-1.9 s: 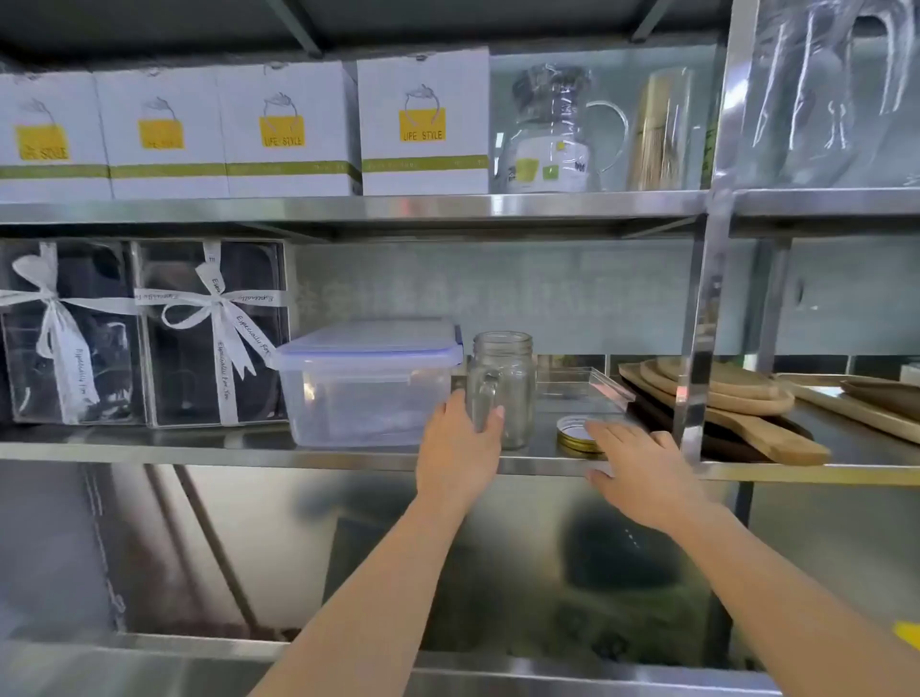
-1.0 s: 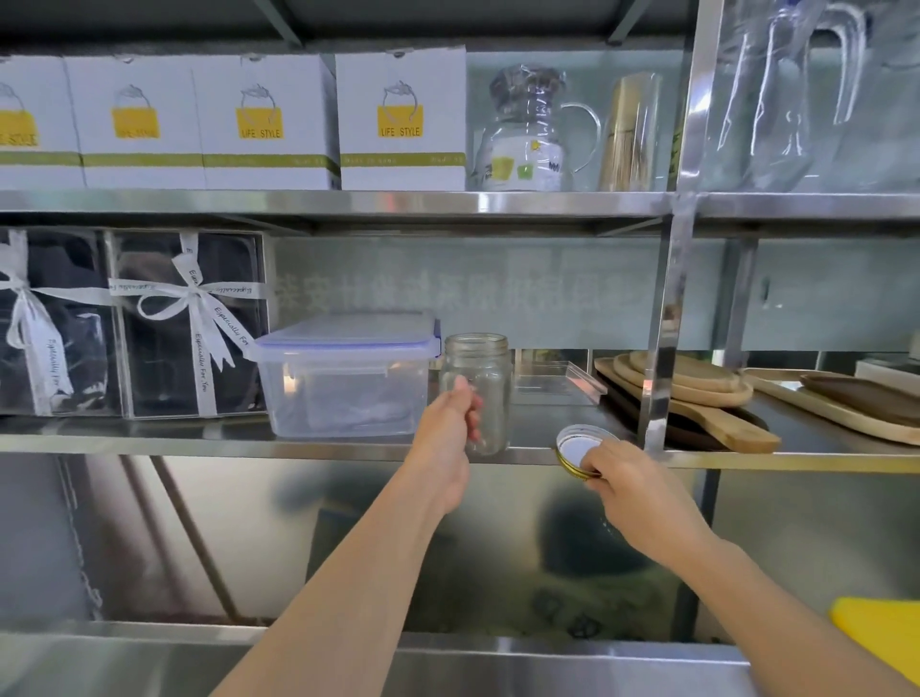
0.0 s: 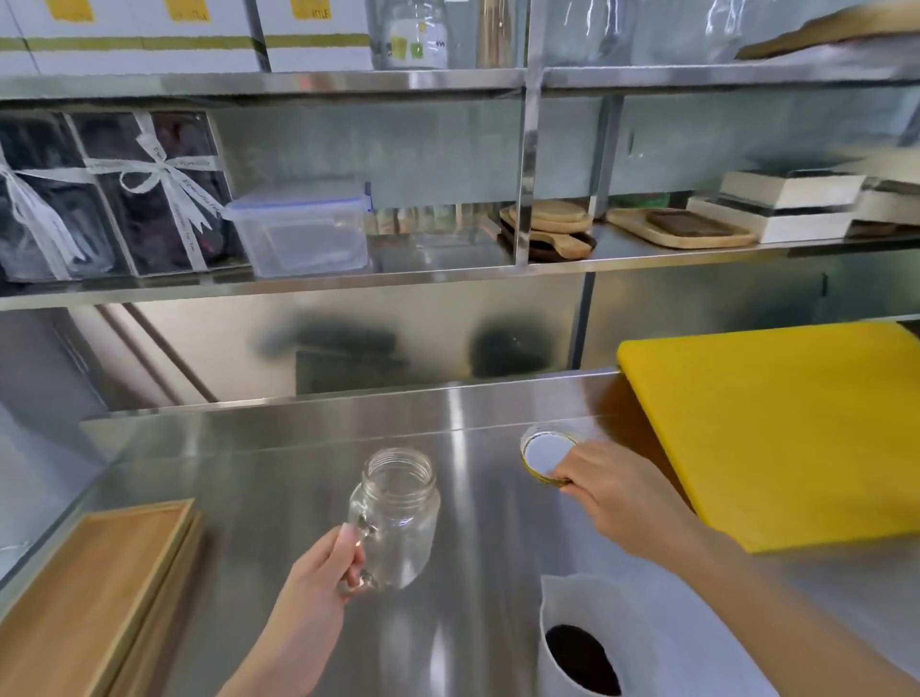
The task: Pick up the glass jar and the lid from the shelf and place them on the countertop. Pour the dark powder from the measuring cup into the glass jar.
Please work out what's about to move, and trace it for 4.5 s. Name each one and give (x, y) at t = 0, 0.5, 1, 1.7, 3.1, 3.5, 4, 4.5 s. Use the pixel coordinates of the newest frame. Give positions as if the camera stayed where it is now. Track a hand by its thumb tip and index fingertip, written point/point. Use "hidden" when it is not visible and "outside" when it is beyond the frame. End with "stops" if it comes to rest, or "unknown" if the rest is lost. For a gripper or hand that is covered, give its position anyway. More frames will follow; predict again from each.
glass jar with handle: (395, 519) (436, 643) outside outside outside outside outside outside
gold metal jar lid: (551, 454) (664, 602) outside outside stops
small translucent plastic measuring cup: (592, 642) (592, 642) (592, 642) (592, 642) (619, 675) (565, 637) (512, 615) (509, 614)
left hand: (350, 526)/(357, 566) (400, 644)/(394, 696) outside outside outside outside outside outside
right hand: (571, 493)/(565, 486) (700, 658)/(690, 650) outside outside (672, 669)/(684, 693) (585, 632)/(622, 661) (498, 639)/(508, 625) (499, 606)/(507, 637)

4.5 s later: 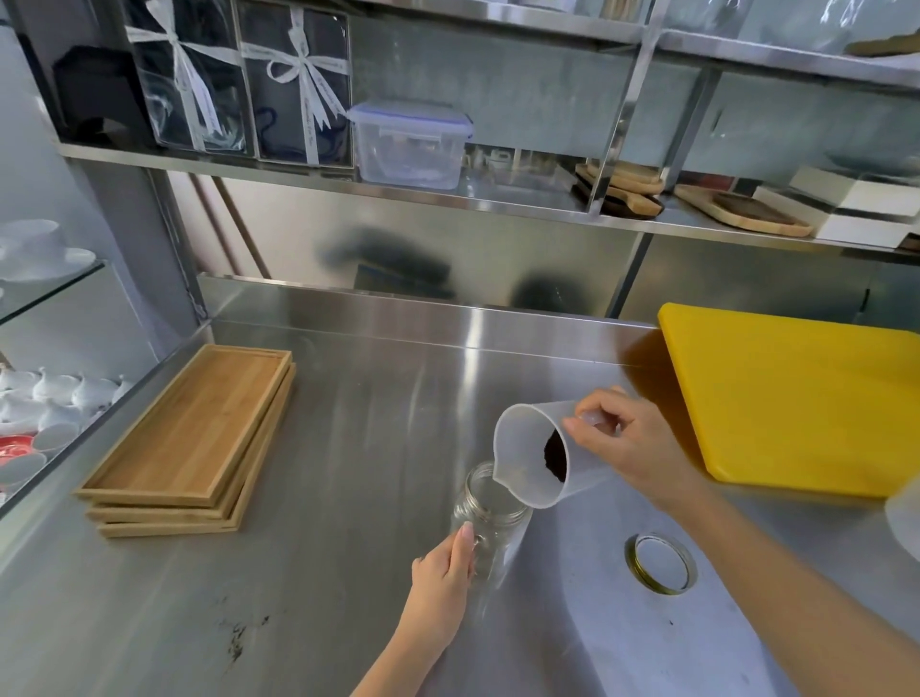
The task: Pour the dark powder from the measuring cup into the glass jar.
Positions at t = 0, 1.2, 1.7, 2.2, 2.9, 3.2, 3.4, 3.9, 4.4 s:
small translucent plastic measuring cup: (552, 453) (544, 426) (534, 425) (527, 431) stops
right hand: (562, 422)/(572, 430) (535, 418)/(535, 409) (526, 416)/(527, 409) (507, 422)/(514, 416) (492, 425)/(504, 420) (490, 426)/(501, 420) (493, 426)/(504, 421) (495, 430)/(506, 423) (501, 428)/(512, 421)

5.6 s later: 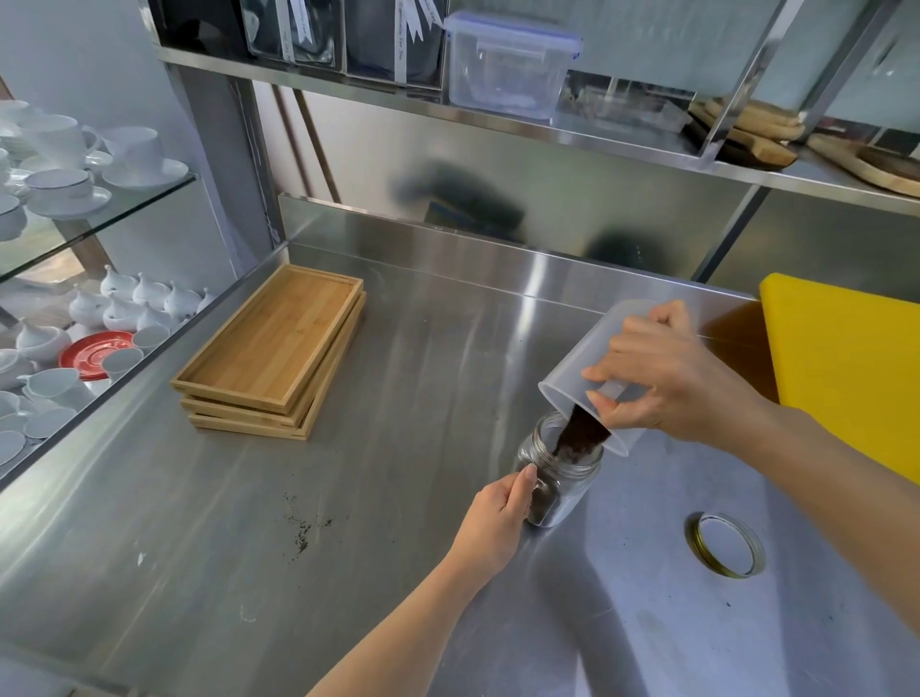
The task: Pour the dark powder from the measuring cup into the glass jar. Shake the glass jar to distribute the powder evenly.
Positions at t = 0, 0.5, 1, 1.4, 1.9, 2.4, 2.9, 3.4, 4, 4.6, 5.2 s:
small translucent plastic measuring cup: (607, 375) (607, 372) (608, 373) (607, 371) (601, 377) (594, 387) (590, 388) (595, 390) (663, 412) (657, 449) (650, 452)
right hand: (588, 377)/(595, 374) (586, 378)/(595, 373) (592, 383)/(600, 376) (594, 382)/(597, 374) (598, 401)/(591, 393) (590, 424)/(585, 414) (592, 431)/(577, 412) (604, 444)/(583, 416) (701, 380)/(694, 382) (711, 445)/(704, 440) (719, 424)/(717, 417)

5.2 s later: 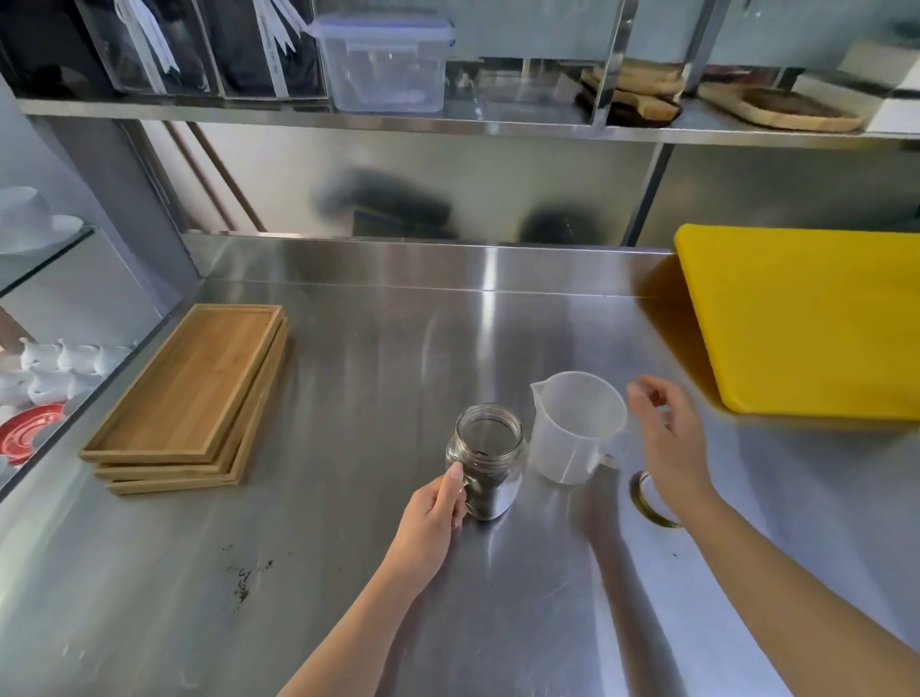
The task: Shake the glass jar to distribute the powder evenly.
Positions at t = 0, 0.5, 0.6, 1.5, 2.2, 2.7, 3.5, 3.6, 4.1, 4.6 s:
glass jar with handle: (487, 461) (484, 466) (483, 470) (462, 520) (469, 497) (481, 493) (480, 489) (474, 487) (433, 467) (462, 471)
left hand: (458, 465)/(454, 516) (454, 469)/(455, 521) (451, 467)/(443, 514) (435, 464)/(461, 473) (398, 439)/(414, 436) (457, 441)/(486, 457) (453, 435)/(488, 452) (438, 427)/(478, 448) (422, 437)/(453, 445) (431, 424)/(462, 442)
right hand: (632, 386)/(631, 379) (503, 474)/(511, 425) (491, 489)/(508, 419) (458, 581)/(456, 476) (462, 548)/(473, 454) (459, 550)/(484, 454) (451, 547)/(470, 457) (452, 548)/(472, 458) (519, 410)/(497, 403) (494, 436)/(456, 446)

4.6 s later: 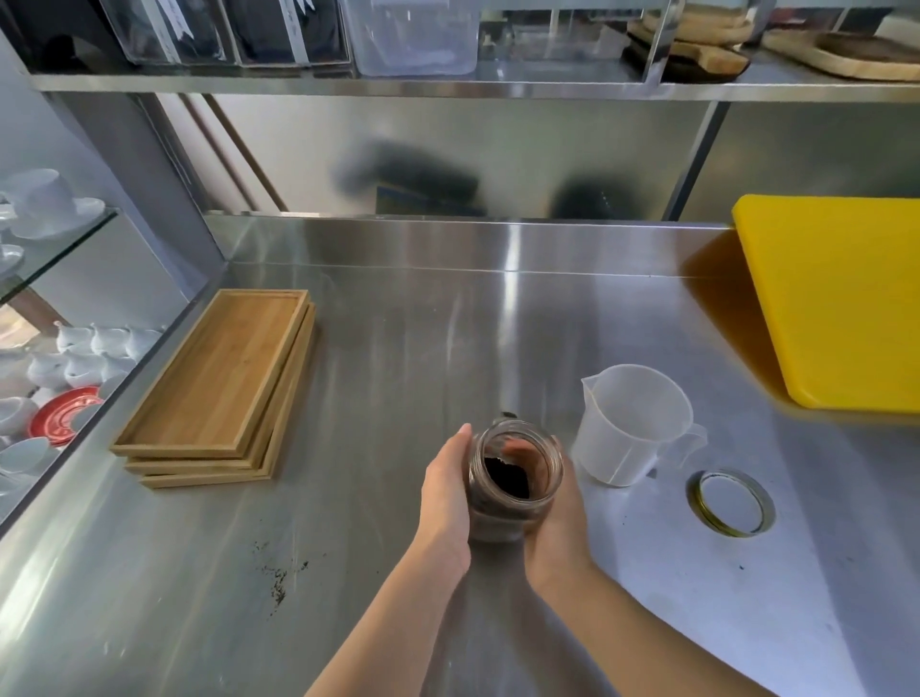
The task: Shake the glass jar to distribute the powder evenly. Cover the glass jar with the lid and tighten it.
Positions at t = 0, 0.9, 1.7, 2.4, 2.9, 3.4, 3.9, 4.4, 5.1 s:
glass jar with handle: (510, 479) (509, 491) (509, 496) stops
gold metal jar lid: (730, 503) (730, 503) (720, 495) (721, 414) (567, 444) (523, 454) (513, 465) stops
left hand: (474, 424)/(507, 443) (470, 441)/(503, 457) (472, 442)/(497, 463) (469, 439)/(486, 460) (456, 449)/(484, 469) (474, 458)/(494, 455) (546, 534)/(503, 436) (547, 531)/(506, 441) (544, 532)/(508, 454)
right hand: (542, 438)/(502, 450) (543, 445)/(525, 455) (683, 504)/(722, 454) (676, 413)/(704, 349) (545, 472)/(590, 442) (508, 487)/(533, 443) (504, 502)/(498, 425) (494, 499)/(483, 426) (502, 505)/(486, 434)

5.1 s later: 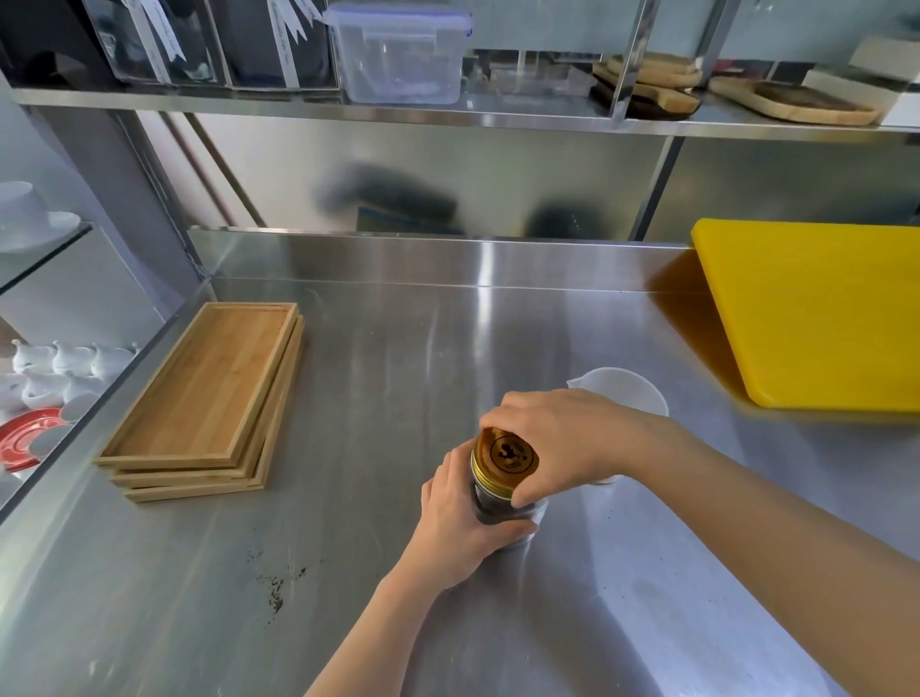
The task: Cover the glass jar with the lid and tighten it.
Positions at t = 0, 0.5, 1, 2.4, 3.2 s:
left hand: (540, 522)/(505, 449) (538, 523)/(506, 453) (539, 525)/(508, 448) (535, 535)/(507, 452) (549, 524)/(498, 467)
right hand: (502, 495)/(483, 432) (486, 481)/(479, 428) (480, 475)/(479, 406) (495, 501)/(463, 438) (480, 501)/(485, 453)

